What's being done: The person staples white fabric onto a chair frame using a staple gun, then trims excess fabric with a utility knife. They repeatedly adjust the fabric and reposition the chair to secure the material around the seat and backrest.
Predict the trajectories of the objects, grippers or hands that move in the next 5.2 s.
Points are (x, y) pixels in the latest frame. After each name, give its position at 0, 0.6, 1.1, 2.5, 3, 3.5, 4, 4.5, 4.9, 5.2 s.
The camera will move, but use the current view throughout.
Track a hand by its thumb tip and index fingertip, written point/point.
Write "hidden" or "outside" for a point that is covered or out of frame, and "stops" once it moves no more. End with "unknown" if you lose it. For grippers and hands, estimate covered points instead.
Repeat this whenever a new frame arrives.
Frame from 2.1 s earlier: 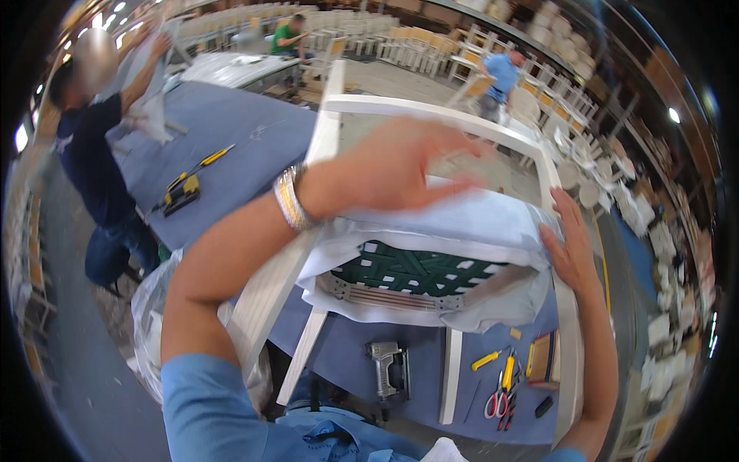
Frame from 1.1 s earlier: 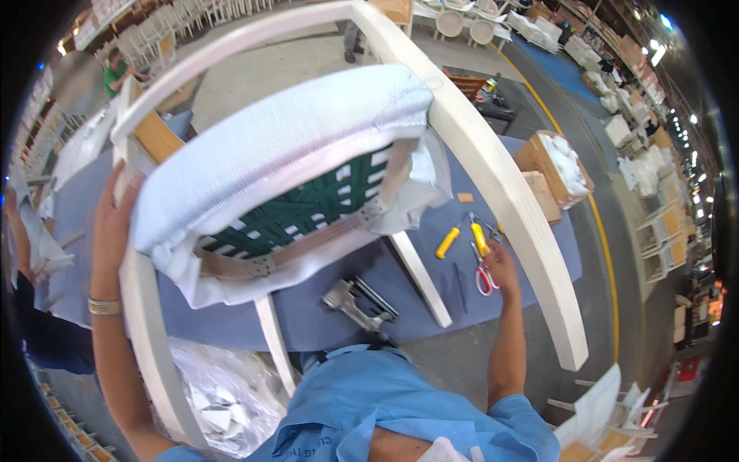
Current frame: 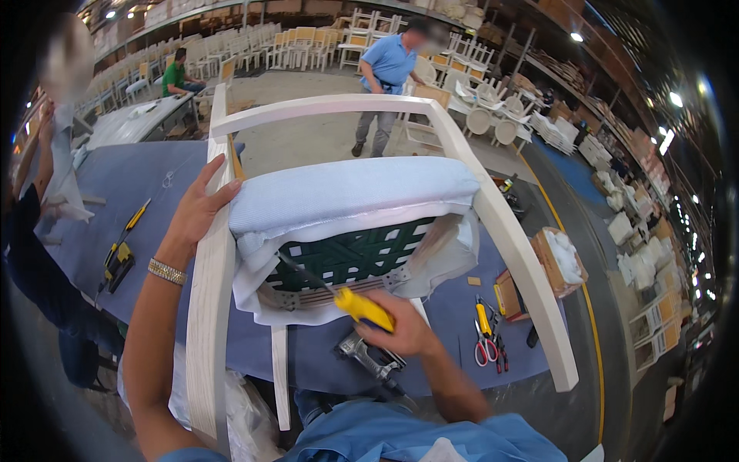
white wooden chair with upholstered seat: (352, 237) (340, 253) (356, 236) (357, 242) (358, 241) (356, 247) (343, 235) (343, 235) (365, 234) (366, 231)
yellow-handled screwdriver: (349, 301) (183, 178) (305, 195) (310, 206) (314, 204) (306, 209) (424, 115) (536, 172) stops
left hand: (242, 184)/(229, 159) (236, 192)/(231, 164) (248, 187)/(231, 159) (242, 211)/(242, 173) (244, 212)/(242, 175) (249, 200)/(241, 171) (222, 97)/(236, 99) (441, 147)/(439, 147) (440, 160)/(437, 160) (442, 163)/(436, 161)
right hand: (358, 331)/(356, 297) (247, 191)/(218, 162) (347, 208)/(314, 181) (337, 223)/(320, 195) (340, 226)/(339, 197) (328, 217)/(349, 221) (444, 159)/(445, 119) (534, 189)/(539, 173) stops

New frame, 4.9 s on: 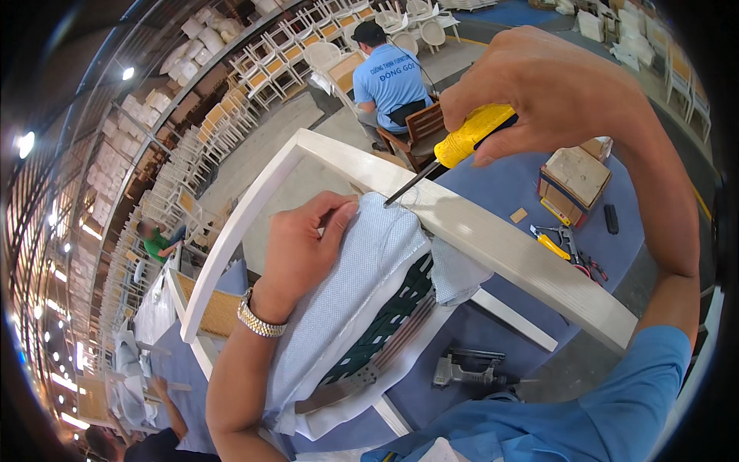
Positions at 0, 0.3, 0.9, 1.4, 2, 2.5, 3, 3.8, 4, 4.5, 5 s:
yellow-handled screwdriver: (455, 147) (452, 149) (455, 147) (460, 152) (466, 158) (464, 153) (463, 152) (458, 150) (462, 156) (442, 152) (479, 61)
left hand: (348, 208)/(349, 204) (351, 211)/(347, 208) (346, 208)/(342, 211) (361, 208)/(360, 199) (372, 210)/(372, 203) (365, 216)/(367, 208) (365, 215)/(367, 209) (329, 187)/(338, 182) (331, 188)/(338, 180) (335, 185)/(342, 170) (309, 179)/(312, 163)
right hand: (482, 156)/(465, 124) (486, 155)/(466, 120) (487, 159)/(463, 121) (485, 163)/(477, 134) (477, 169)/(483, 145) (478, 163)/(476, 145) (477, 167)/(474, 147) (465, 160)/(475, 137) (457, 157)/(482, 161) (439, 146)/(464, 161) (487, 63)/(498, 67)

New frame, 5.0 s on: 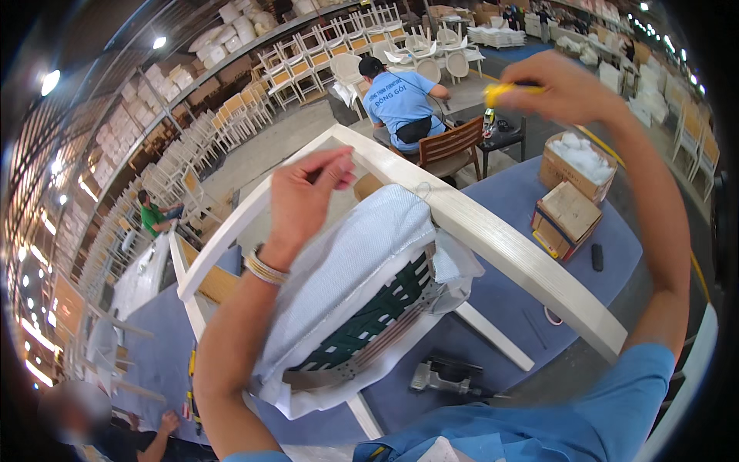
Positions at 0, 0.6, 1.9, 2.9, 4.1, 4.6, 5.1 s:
white wooden chair with upholstered seat: (358, 295) (358, 295) (358, 295) (337, 313) (379, 254) (418, 232) (419, 234)
yellow-handled screwdriver: (501, 92) (539, 312) (536, 320) (536, 320) (536, 320) hidden hidden
silver pneumatic staple gun: (446, 378) (446, 378) (498, 366) (524, 312) stops
left hand: (347, 161)/(350, 149) (150, 352)/(144, 335) outside/(362, 461) (349, 446)/(364, 445) (313, 451)/(327, 456) (296, 429)/(293, 404) (290, 432)/(286, 407)
right hand: (507, 96)/(515, 101) (539, 306)/(542, 301) (491, 384)/(497, 371) (621, 313)/(608, 288) (595, 316)/(607, 275) (603, 313)/(609, 301) (608, 309)/(618, 285)

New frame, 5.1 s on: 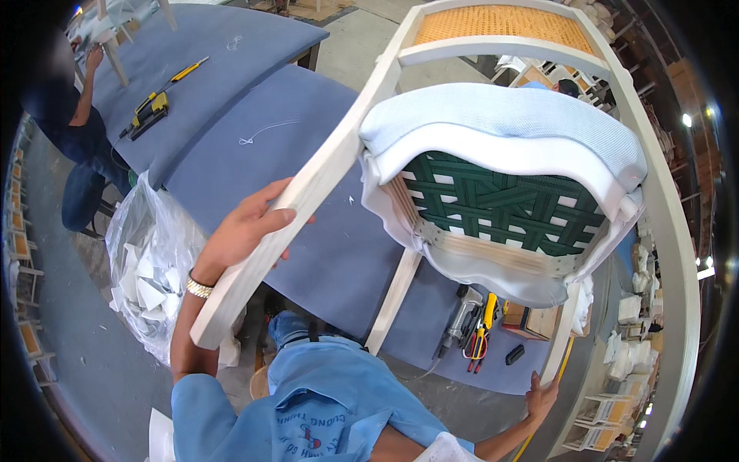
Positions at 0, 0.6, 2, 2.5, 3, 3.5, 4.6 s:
white wooden chair with upholstered seat: (499, 185) (478, 152) (491, 186) (461, 182) (452, 182) (427, 215) (431, 176)
silver pneumatic staple gun: (463, 316) (463, 316) (463, 316) (463, 316) (463, 316) (475, 303) (524, 266)
left hand: (295, 211)/(302, 178) (286, 237)/(285, 182) (417, 221)/(416, 150) (610, 203)/(625, 158) (588, 246)/(592, 211) (581, 251)/(598, 215) (564, 234)/(594, 211)
right hand: (538, 375)/(553, 370) (527, 344)/(539, 337) (589, 254)/(575, 234) (586, 253)/(568, 253) (576, 244)/(566, 235) (477, 311)/(490, 308) (546, 280)/(562, 278)

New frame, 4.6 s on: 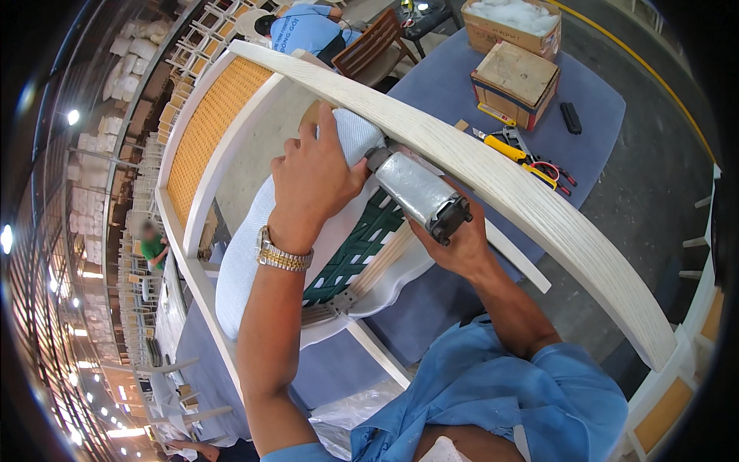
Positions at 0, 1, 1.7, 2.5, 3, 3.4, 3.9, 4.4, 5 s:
white wooden chair with upholstered seat: (335, 237) (315, 218) (332, 232) (331, 235) (331, 229) (328, 242) (321, 248) (320, 240) (329, 241)
silver pneumatic staple gun: (418, 194) (409, 185) (411, 211) (385, 226) (410, 203) (391, 232) (374, 243) (398, 211) (389, 231)
left hand: (357, 165)/(322, 108) (308, 121)/(303, 122) (348, 181)/(319, 114) (339, 192)/(325, 116) (327, 157)/(319, 127) (332, 195)/(306, 125) (321, 202)/(304, 126) (283, 140)/(283, 128) (328, 207)/(297, 141)
right hand: (411, 215)/(415, 185) (401, 222)/(408, 183) (400, 236)/(407, 199) (387, 260)/(386, 204) (397, 224)/(407, 187) (383, 259)/(390, 223) (376, 271)/(374, 216) (393, 241)/(398, 198) (386, 251)/(394, 213)

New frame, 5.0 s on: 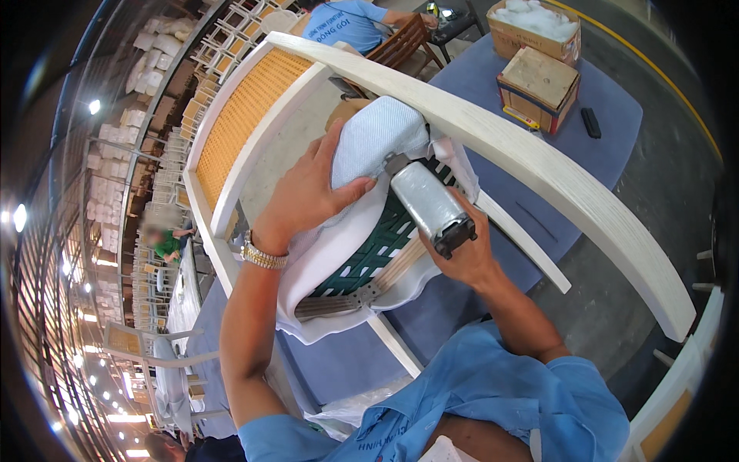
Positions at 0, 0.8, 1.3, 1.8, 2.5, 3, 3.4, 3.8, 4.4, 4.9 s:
white wooden chair with upholstered seat: (364, 219) (354, 223) (355, 218) (351, 232) (346, 223) (352, 226) (346, 233) (343, 234) (343, 237) (341, 252)
silver pneumatic staple gun: (428, 202) (390, 240) (412, 209) (393, 245) (377, 259) (403, 220) (390, 254) (376, 258) (450, 272) (420, 320)
left hand: (365, 185)/(337, 124) (348, 207)/(352, 131) (334, 165)/(327, 137) (337, 206)/(322, 135) (334, 214)/(325, 139) (320, 177)/(315, 148) (342, 216)/(310, 149) (339, 215)/(310, 148) (344, 227)/(296, 166) (355, 215)/(304, 175)
right hand: (419, 231)/(429, 193) (394, 272)/(390, 216) (407, 232)/(412, 198) (391, 274)/(388, 220) (383, 288)/(374, 226) (397, 240)/(398, 210) (385, 278)/(384, 237) (374, 283)/(373, 242) (454, 288)/(454, 259) (194, 195)/(184, 181)

